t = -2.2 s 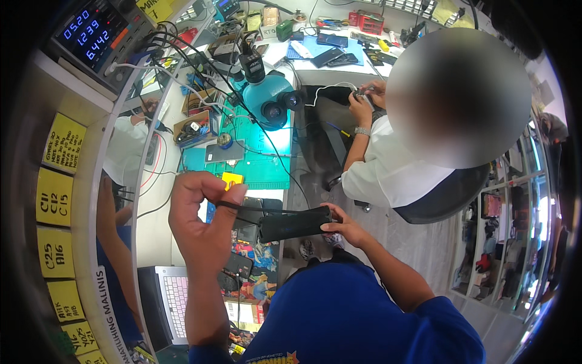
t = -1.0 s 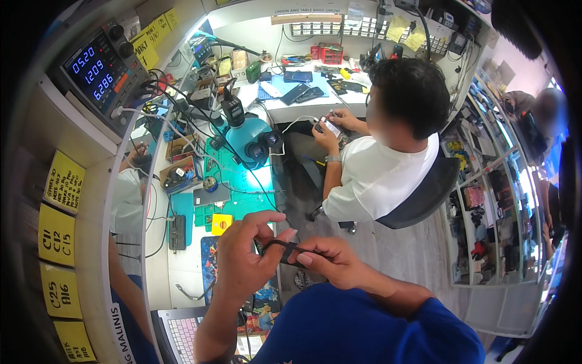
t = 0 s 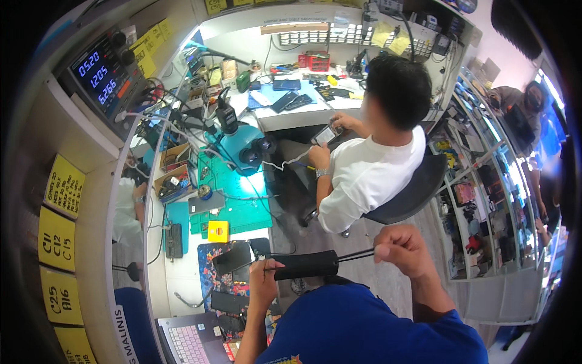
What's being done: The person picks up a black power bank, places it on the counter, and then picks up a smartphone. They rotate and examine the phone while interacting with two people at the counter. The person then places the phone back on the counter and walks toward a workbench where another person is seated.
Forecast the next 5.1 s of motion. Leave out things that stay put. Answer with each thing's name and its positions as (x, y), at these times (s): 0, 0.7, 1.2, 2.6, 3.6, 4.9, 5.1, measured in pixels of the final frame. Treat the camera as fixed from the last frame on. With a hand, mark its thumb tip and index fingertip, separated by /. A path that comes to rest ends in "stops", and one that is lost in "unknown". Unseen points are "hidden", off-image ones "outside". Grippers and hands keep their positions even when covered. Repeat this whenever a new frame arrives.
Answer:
black cylindrical speaker with strap: (305, 265) (360, 286) (431, 269) hidden hidden (488, 342) (494, 350)
left hand: (272, 265)/(280, 267) (321, 281)/(319, 287) (391, 276)/(389, 275) (350, 294)/(345, 292) (457, 315)/(452, 312) (489, 337)/(486, 333) (488, 348)/(486, 344)
right hand: (377, 261)/(378, 270) (398, 273)/(395, 284) (455, 280)/(450, 287) (376, 307)/(376, 310) (438, 336)/(432, 338) (496, 346)/(491, 348) (504, 349)/(501, 350)

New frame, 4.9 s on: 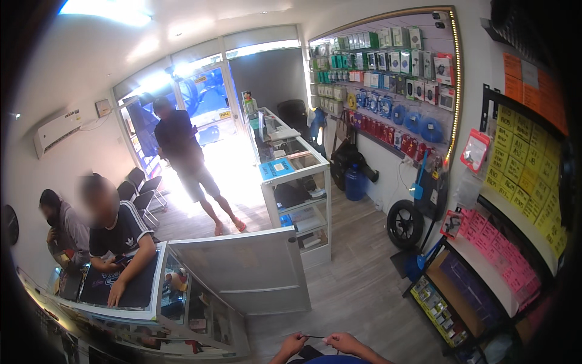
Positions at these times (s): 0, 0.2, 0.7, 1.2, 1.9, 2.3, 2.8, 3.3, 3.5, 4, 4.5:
black cylindrical speaker with strap: (310, 352) (338, 316) (370, 214) (332, 152) (262, 140) (260, 130) (269, 146) (273, 142) (275, 138) (272, 143) (272, 144)
left hand: (307, 338)/(301, 342) (333, 321)/(329, 319) (365, 246)/(356, 241) (331, 165)/(322, 163) (273, 153)/(267, 147) (269, 133)/(254, 136) (266, 137)/(251, 139) (272, 136)/(255, 134) (275, 141)/(264, 128) (271, 142)/(262, 134) (269, 142)/(262, 135)
right hand: (319, 343)/(322, 346) (333, 318)/(335, 317) (386, 170)/(386, 177) (384, 133)/(376, 134) (351, 157)/(350, 160) (327, 147)/(326, 150) (316, 149)/(313, 152) (297, 153)/(295, 157) stops

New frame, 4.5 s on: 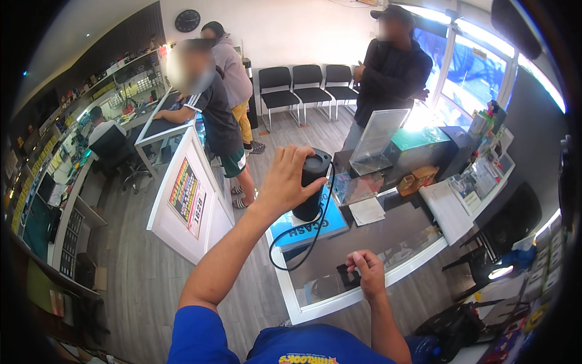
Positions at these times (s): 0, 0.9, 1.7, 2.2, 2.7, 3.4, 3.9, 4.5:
white swinging counter gate: (191, 200) (191, 200) (191, 200) (191, 200) (191, 200) (197, 210) (217, 190) (228, 198)
left hand: (322, 180)/(312, 152) (322, 189)/(292, 143) (288, 117)/(274, 91) (284, 80)/(264, 52) (152, 264)/(147, 257) (169, 228)/(160, 214) (223, 225)/(215, 214) (247, 217)/(241, 201)
right hand: (355, 254)/(349, 257) (353, 253)/(345, 256) (355, 251)/(347, 254) (359, 251)/(350, 253) (354, 255)/(347, 257) (381, 249)/(374, 247) (377, 248)/(375, 242) (182, 79)/(180, 76)

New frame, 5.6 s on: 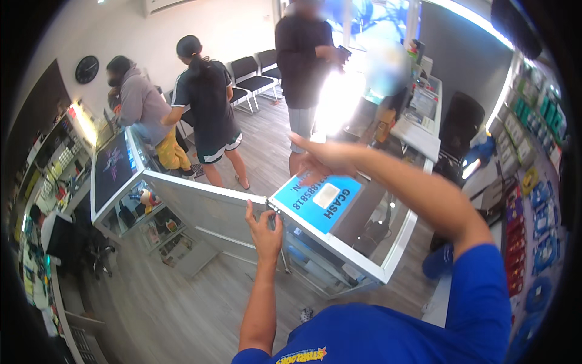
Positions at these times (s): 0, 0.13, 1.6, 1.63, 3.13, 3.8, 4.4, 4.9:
white swinging counter gate: (218, 218) (217, 213) (216, 215) (218, 219) (165, 217) stops
left hand: (280, 216)/(276, 212) (278, 213)/(274, 209) (275, 222)/(264, 216) (277, 225)/(264, 217) outside (151, 335)/(155, 337) (75, 268)/(79, 270) (102, 282)/(105, 284)
right hand: (298, 145)/(306, 173) (243, 61)/(264, 77) (371, 258)/(364, 258) (371, 258)/(364, 258) (217, 287)/(223, 289) (150, 269)/(151, 269) (114, 250)/(117, 251) (117, 247)/(119, 246)

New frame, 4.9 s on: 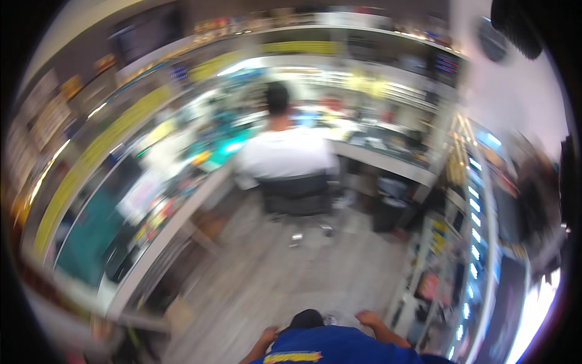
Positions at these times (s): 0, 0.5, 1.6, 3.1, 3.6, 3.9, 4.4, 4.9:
blue smartphone: hidden hidden (548, 180) (548, 213) (546, 222) (528, 244) (519, 250) (519, 251)
clear phone case: hidden hidden hidden (548, 213) (545, 224) (516, 254) stops
left hand: (284, 328)/(284, 328) (292, 281)/(291, 281) outside (371, 289)/(367, 281) (396, 267)/(395, 261) (487, 228)/(488, 249) (507, 250)/(507, 254) (509, 247)/(507, 252)
right hand: (352, 319)/(352, 314) (353, 349)/(352, 352) outside (549, 224)/(541, 227) (544, 233)/(540, 235) (523, 272)/(528, 259) (521, 273)/(510, 267) (515, 264)/(509, 262)

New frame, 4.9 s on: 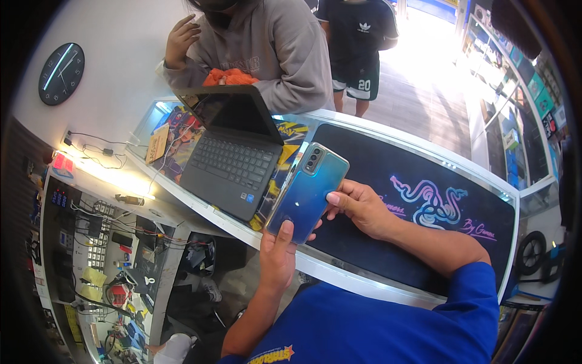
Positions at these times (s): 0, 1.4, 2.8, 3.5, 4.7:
blue smartphone: (306, 194) (338, 204) (331, 201) (381, 164) (363, 175)
clear phone case: (306, 194) (338, 203) (328, 202) (343, 203) (360, 215)
left hand: (288, 218)/(298, 202) (309, 183)/(311, 167) (312, 196)/(319, 188) (310, 190)/(313, 182) (354, 196)/(358, 181)
right hand: (332, 194)/(321, 199) (338, 179)/(324, 181) (326, 216)/(328, 184) (402, 135)/(365, 125) (381, 133)/(344, 142)

